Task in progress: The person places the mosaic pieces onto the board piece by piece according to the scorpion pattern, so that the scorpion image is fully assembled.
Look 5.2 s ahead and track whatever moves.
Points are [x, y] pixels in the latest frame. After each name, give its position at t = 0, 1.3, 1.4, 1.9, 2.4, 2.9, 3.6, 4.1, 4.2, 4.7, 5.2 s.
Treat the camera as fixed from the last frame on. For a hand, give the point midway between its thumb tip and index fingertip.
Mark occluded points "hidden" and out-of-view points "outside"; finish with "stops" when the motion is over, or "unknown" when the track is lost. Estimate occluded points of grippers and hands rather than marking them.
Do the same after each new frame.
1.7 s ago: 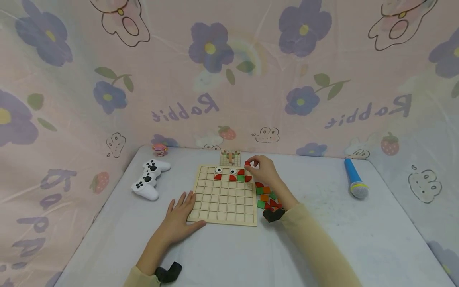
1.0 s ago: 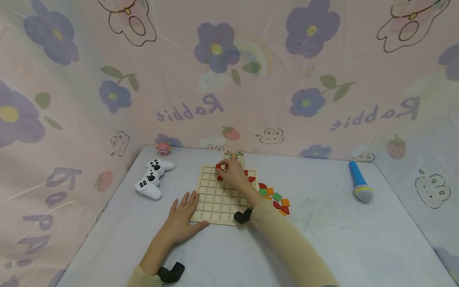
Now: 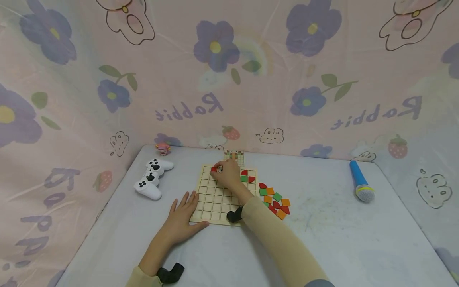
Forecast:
green square mosaic piece: [278, 197] [278, 197] [278, 197] [278, 197] [278, 197] [278, 197] [279, 194] [280, 193] [280, 193] [282, 187] [261, 178]
right hand: [214, 170] [215, 169] [216, 167] [248, 159] [272, 172] [283, 192] [283, 198] [285, 197] [285, 196] [287, 190] [265, 181]

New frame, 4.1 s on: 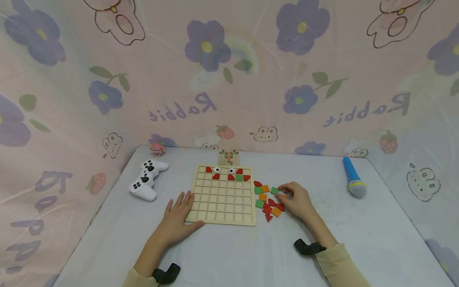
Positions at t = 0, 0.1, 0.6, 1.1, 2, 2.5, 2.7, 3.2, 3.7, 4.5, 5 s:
green square mosaic piece: [275, 191] [275, 190] [277, 185] [256, 177] [216, 172] [209, 174] stops
right hand: [279, 194] [280, 194] [282, 187] [259, 180] [218, 174] [211, 175] [210, 175] [211, 176] [211, 176] [217, 174] [260, 178]

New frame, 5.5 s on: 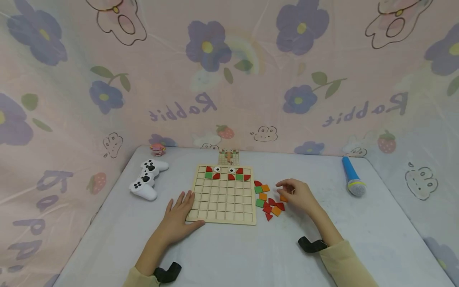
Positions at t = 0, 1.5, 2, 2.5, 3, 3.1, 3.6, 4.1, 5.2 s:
red quarter-circle mosaic piece: [280, 206] [280, 205] [279, 201] [271, 182] [251, 174] [246, 172] [227, 173] [219, 174] [205, 174]
right hand: [280, 190] [285, 208] [284, 204] [275, 186] [254, 176] [249, 176] [230, 175] [221, 177] [206, 176]

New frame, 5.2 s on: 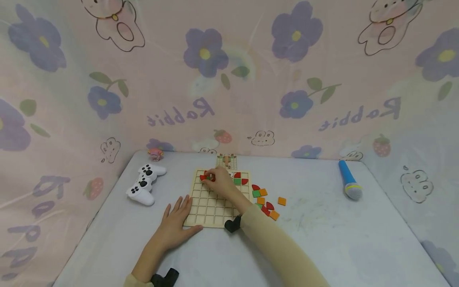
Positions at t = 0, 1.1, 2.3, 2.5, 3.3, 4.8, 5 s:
right hand: [204, 180] [200, 179] [202, 178] [206, 172] [261, 178] [262, 210] [261, 210]

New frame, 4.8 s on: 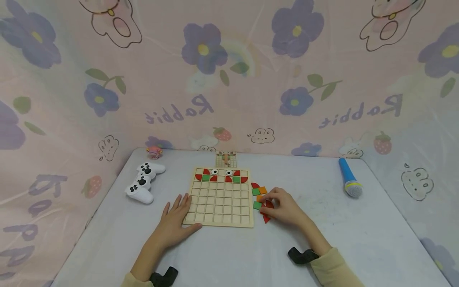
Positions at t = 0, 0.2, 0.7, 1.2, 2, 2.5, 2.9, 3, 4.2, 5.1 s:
green square mosaic piece: [257, 205] [257, 205] [257, 205] [257, 206] [256, 193] [236, 182] [218, 181] [216, 182] [212, 184] [212, 185]
right hand: [262, 208] [261, 208] [261, 209] [261, 210] [261, 198] [238, 186] [221, 183] [219, 184] stops

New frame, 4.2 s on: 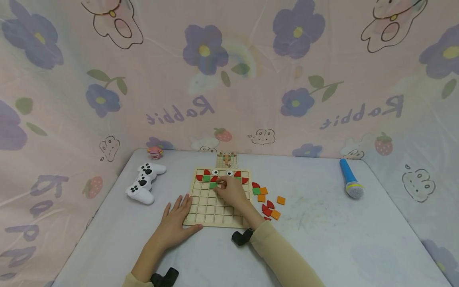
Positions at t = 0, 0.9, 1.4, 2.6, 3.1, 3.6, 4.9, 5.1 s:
right hand: [216, 186] [218, 185] [249, 182] [273, 206] stops

